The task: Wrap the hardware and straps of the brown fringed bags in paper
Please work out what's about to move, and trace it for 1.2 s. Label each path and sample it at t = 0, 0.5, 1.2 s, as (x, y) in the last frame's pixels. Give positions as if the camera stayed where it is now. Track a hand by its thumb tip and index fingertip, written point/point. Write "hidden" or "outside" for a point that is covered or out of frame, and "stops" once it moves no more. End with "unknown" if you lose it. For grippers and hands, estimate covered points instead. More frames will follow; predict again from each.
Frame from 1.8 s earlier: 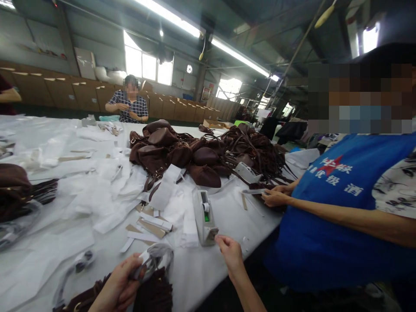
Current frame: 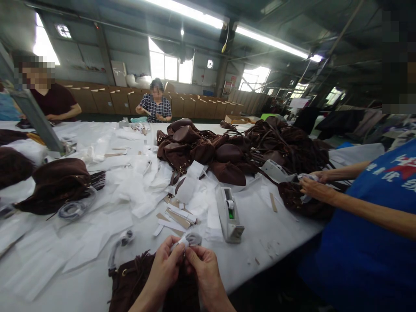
brown fringed bag: (150, 284) (154, 286) (161, 298)
left hand: (186, 240)/(183, 246) (183, 237)/(179, 246) (177, 233)/(175, 236)
right hand: (185, 247)/(184, 254) (186, 244)/(188, 256) (177, 240)/(174, 222)

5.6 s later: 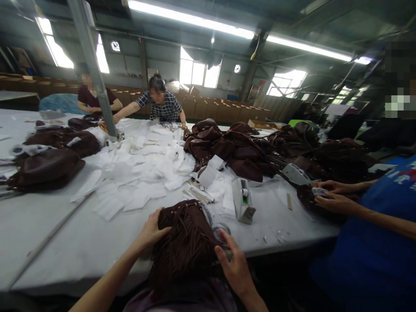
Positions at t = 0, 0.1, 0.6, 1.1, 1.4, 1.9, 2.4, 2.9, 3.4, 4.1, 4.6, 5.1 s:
left hand: (169, 225)/(164, 207) (167, 226)/(166, 209) (170, 218)/(177, 209) (170, 227)/(174, 221) (174, 203)/(176, 198) (176, 209)/(167, 216) (177, 206)/(172, 213) (184, 208)/(179, 217) (183, 211)/(180, 218) (188, 221)/(188, 232) (193, 224)/(191, 235) (191, 226)/(192, 232)
right hand: (216, 248)/(219, 231) (202, 260)/(205, 240) (206, 225)/(204, 216) (210, 223)/(214, 231) (200, 204)/(196, 199) (193, 204)/(196, 213) (193, 211)/(191, 221) (180, 216)/(178, 226) (190, 224)/(190, 232) (198, 221)/(196, 228) (196, 207)/(196, 217) (200, 204)/(200, 212)

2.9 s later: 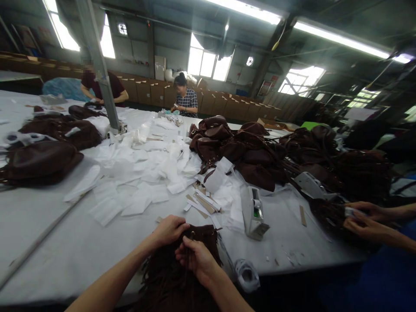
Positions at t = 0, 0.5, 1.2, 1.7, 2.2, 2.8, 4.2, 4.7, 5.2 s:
brown fringed bag: (179, 269) (180, 269) (182, 271) (185, 269) (185, 270) (185, 274) (182, 247) (183, 249) (185, 259)
white wrapping paper sheet: (105, 210) (105, 210) (105, 210) (105, 210) (105, 210) (105, 210) (105, 210) (105, 210) (143, 234)
left hand: (188, 224)/(182, 233) (187, 225)/(183, 233) (193, 243)/(193, 254) (199, 245)/(195, 256) (196, 246)/(197, 253) (193, 241)/(197, 251) (199, 271)/(205, 267) (121, 197)/(115, 193) unknown
right hand: (184, 233)/(181, 246) (194, 245)/(195, 255) (205, 244)/(202, 252) (202, 220)/(201, 232) (206, 216)/(205, 225) (192, 241)/(191, 266) (191, 229)/(189, 232) (180, 242)/(181, 245) (193, 249)/(190, 245)

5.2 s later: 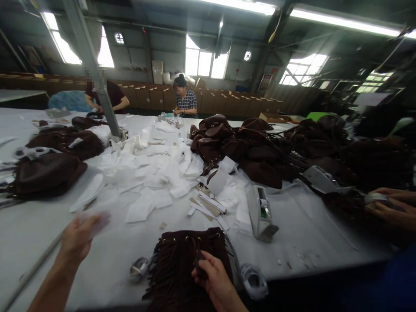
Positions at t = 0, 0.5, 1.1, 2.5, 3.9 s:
white wrapping paper sheet: (148, 242) (192, 268) (197, 263) (188, 271) (192, 263)
right hand: (196, 257)/(194, 253) (208, 252)/(205, 246) (204, 267)/(202, 270) (189, 256)/(191, 263) (192, 252)/(196, 263)

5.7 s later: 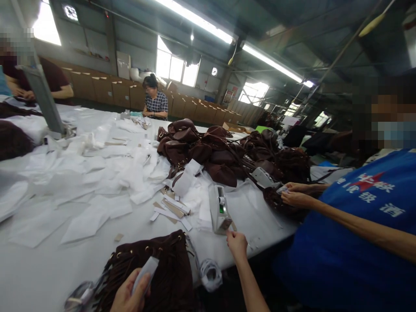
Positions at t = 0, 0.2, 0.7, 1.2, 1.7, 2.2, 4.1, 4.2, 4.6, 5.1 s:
white wrapping paper sheet: (146, 275) (149, 271) (147, 274) (148, 272) (151, 282) (150, 274) hidden (150, 274) (149, 271) (151, 268)
piece of clear tape: (229, 230) (211, 241) (153, 268) hidden hidden hidden hidden hidden hidden hidden
piece of clear tape: hidden hidden hidden hidden hidden hidden (232, 243) (224, 239) (151, 281) hidden
left hand: (149, 272)/(146, 289) (151, 270)/(148, 285) (149, 276)/(153, 278) (145, 265)/(149, 281) (152, 269)/(151, 282) (147, 264)/(144, 281) unknown
right hand: (227, 229)/(228, 240) (208, 240)/(207, 249) (151, 263)/(159, 281) (157, 264)/(155, 272) (164, 253)/(150, 266) (158, 274)/(158, 253) (233, 236)/(232, 243) (222, 241)/(222, 247) (151, 278)/(156, 290) (150, 271)/(156, 284)

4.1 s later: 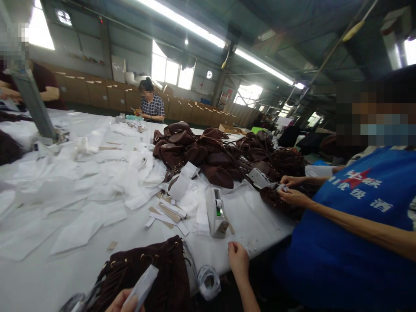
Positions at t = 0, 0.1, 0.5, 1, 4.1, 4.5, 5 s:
brown fringed bag: hidden (147, 282) (144, 287) (143, 286) hidden (40, 241) hidden
white wrapping paper sheet: hidden (146, 279) (145, 276) (147, 273) hidden (45, 242) hidden
piece of clear tape: (230, 243) (221, 239) (146, 286) hidden hidden hidden hidden
right hand: (230, 236)/(230, 243) (219, 241)/(219, 247) (146, 284)/(151, 295) (145, 276)/(153, 289) unknown

